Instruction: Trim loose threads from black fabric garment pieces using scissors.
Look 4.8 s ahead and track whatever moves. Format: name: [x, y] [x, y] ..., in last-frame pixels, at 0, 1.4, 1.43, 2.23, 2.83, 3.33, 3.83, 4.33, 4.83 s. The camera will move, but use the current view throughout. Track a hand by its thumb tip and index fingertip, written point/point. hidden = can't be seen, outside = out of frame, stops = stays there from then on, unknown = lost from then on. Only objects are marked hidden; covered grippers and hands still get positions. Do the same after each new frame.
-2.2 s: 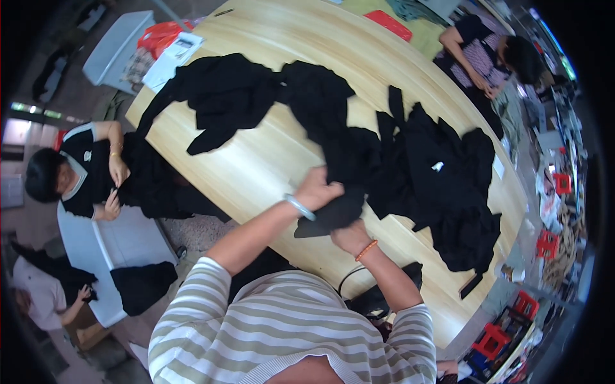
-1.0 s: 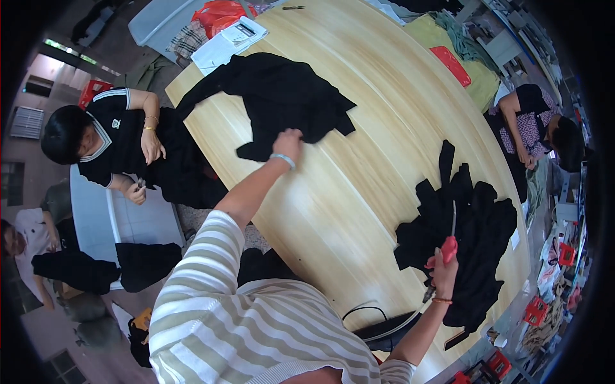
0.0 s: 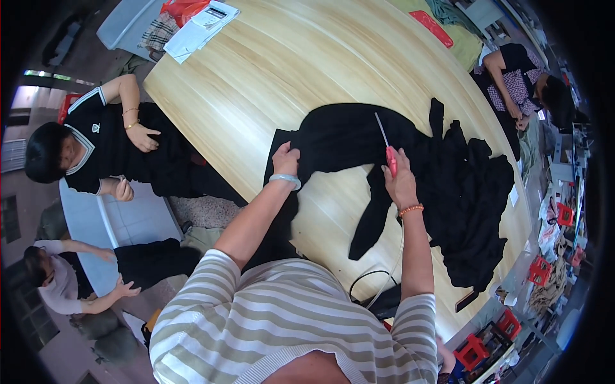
red-handled trimming tool: [390, 155] [345, 212] [347, 211] [363, 215] [368, 212] [368, 221] [362, 216] [362, 205] [349, 213]
black knit garment: [346, 139] [354, 156] [354, 156] [356, 155] [355, 151] [367, 148] [360, 142] [351, 139] [353, 144]
left hand: [295, 150]/[295, 145] [303, 168]/[297, 174] [303, 168]/[298, 174] [318, 162]/[314, 164] [315, 167]/[305, 168] [298, 120]/[310, 120] [293, 123]/[301, 127] [306, 159]/[295, 151] [300, 148]/[294, 145]
right hand: [386, 170]/[392, 149] [351, 229]/[353, 207] [352, 229]/[354, 206] [364, 234]/[368, 214] [367, 228]/[373, 209] [369, 238]/[373, 216] [365, 232]/[367, 210] [365, 223]/[368, 203] [355, 226]/[356, 213]

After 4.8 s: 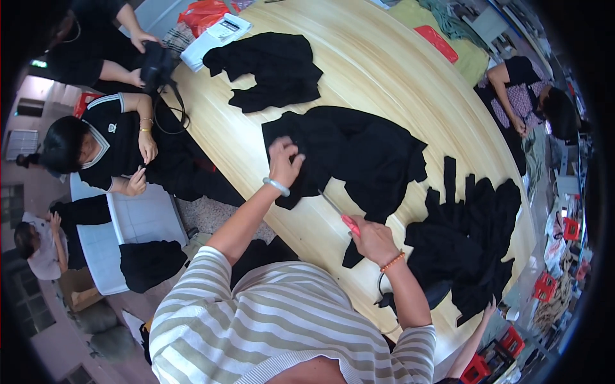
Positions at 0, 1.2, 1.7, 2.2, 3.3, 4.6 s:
red-handled trimming tool: [347, 221] [457, 203] [382, 178] [372, 204] [406, 187] [372, 237]
black knit garment: [274, 67] [262, 59] [308, 131] [330, 180] [357, 150] [373, 167]
left hand: [302, 158]/[296, 156] [283, 111]/[276, 84] [354, 221]/[365, 203] [296, 218]/[307, 202] [307, 197]/[311, 193] [350, 188]/[348, 185]
right hand: [352, 234]/[353, 221] [444, 209]/[460, 199] [371, 189]/[385, 173] [367, 223]/[379, 199] [399, 199]/[405, 186] [376, 253]/[378, 236]

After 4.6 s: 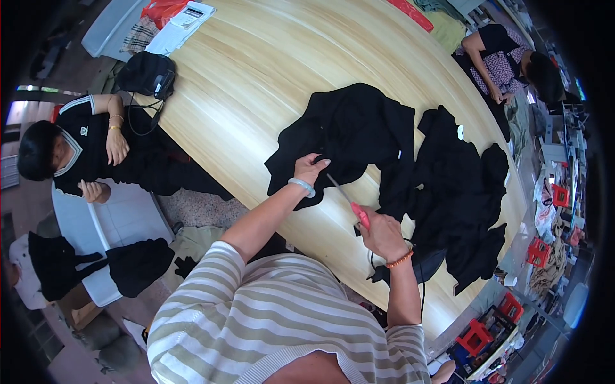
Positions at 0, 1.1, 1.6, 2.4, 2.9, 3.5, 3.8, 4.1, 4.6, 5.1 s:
red-handled trimming tool: [357, 209] [341, 182] [345, 202] [343, 184] [338, 187] [339, 188] [337, 193] [339, 194] [327, 200] [492, 224]
black knit garment: [348, 132] [337, 138] [333, 142] [336, 143] [335, 142] [336, 142] [338, 144] [340, 142] [355, 143] [482, 175]
left hand: [329, 160]/[326, 159] [310, 145]/[306, 149] [298, 134]/[282, 136] [290, 131]/[285, 131] [285, 136]/[284, 142] [297, 152]/[289, 160] [301, 161]/[294, 164] [306, 168]/[307, 166] [346, 172]/[333, 179] [413, 216]/[426, 213]
right hand: [363, 225]/[362, 207] [343, 199]/[349, 185] [343, 216]/[347, 199] [344, 201]/[347, 182] [338, 203]/[342, 185] [340, 205]/[344, 187] [338, 210]/[342, 192] [341, 211]/[344, 193] [335, 209]/[335, 197] [485, 211]/[495, 210]

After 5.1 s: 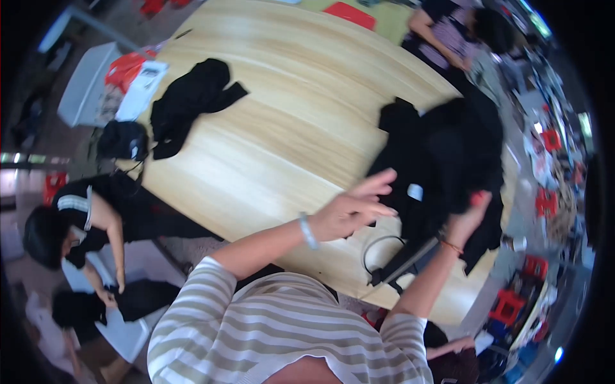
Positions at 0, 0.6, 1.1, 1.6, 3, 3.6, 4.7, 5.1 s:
red-handled trimming tool: [477, 199] [367, 177] [324, 173] [324, 167] [342, 210] [335, 227] [332, 227] [336, 230]
black knit garment: [190, 98] [188, 94] [241, 129] [282, 173] [309, 166] [313, 166] [306, 182] [301, 178]
left hand: [377, 218]/[390, 211] [202, 132]/[187, 114] [284, 196]/[284, 181] [277, 207]/[270, 191] [306, 167]/[305, 167] [283, 143]/[296, 141] [278, 146]/[288, 144] [271, 162]/[281, 162]
right hand: [465, 188]/[475, 183] [361, 188]/[369, 172] [324, 187]/[327, 167] [324, 185]/[331, 162] [339, 226]/[349, 213] [335, 241]/[341, 226] stops

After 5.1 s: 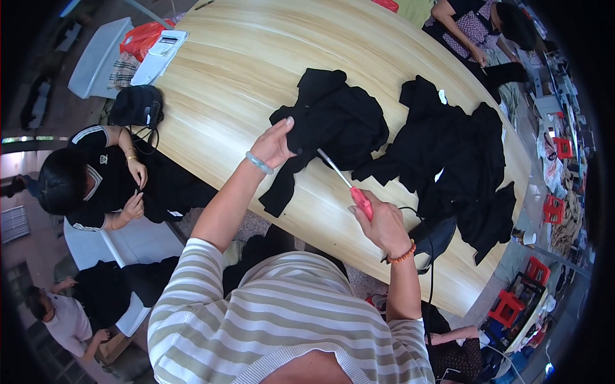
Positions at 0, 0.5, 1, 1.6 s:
red-handled trimming tool: [357, 195] [363, 187] [355, 180] [348, 184]
black knit garment: [333, 122] [327, 131] [323, 131] [320, 131]
left hand: [292, 124]/[302, 125] [307, 131]/[293, 121] [301, 117]/[286, 108] [243, 116]/[250, 115]
right hand: [355, 210]/[360, 192] [360, 201]/[365, 186] [355, 194]/[359, 178] [349, 199]/[353, 183]

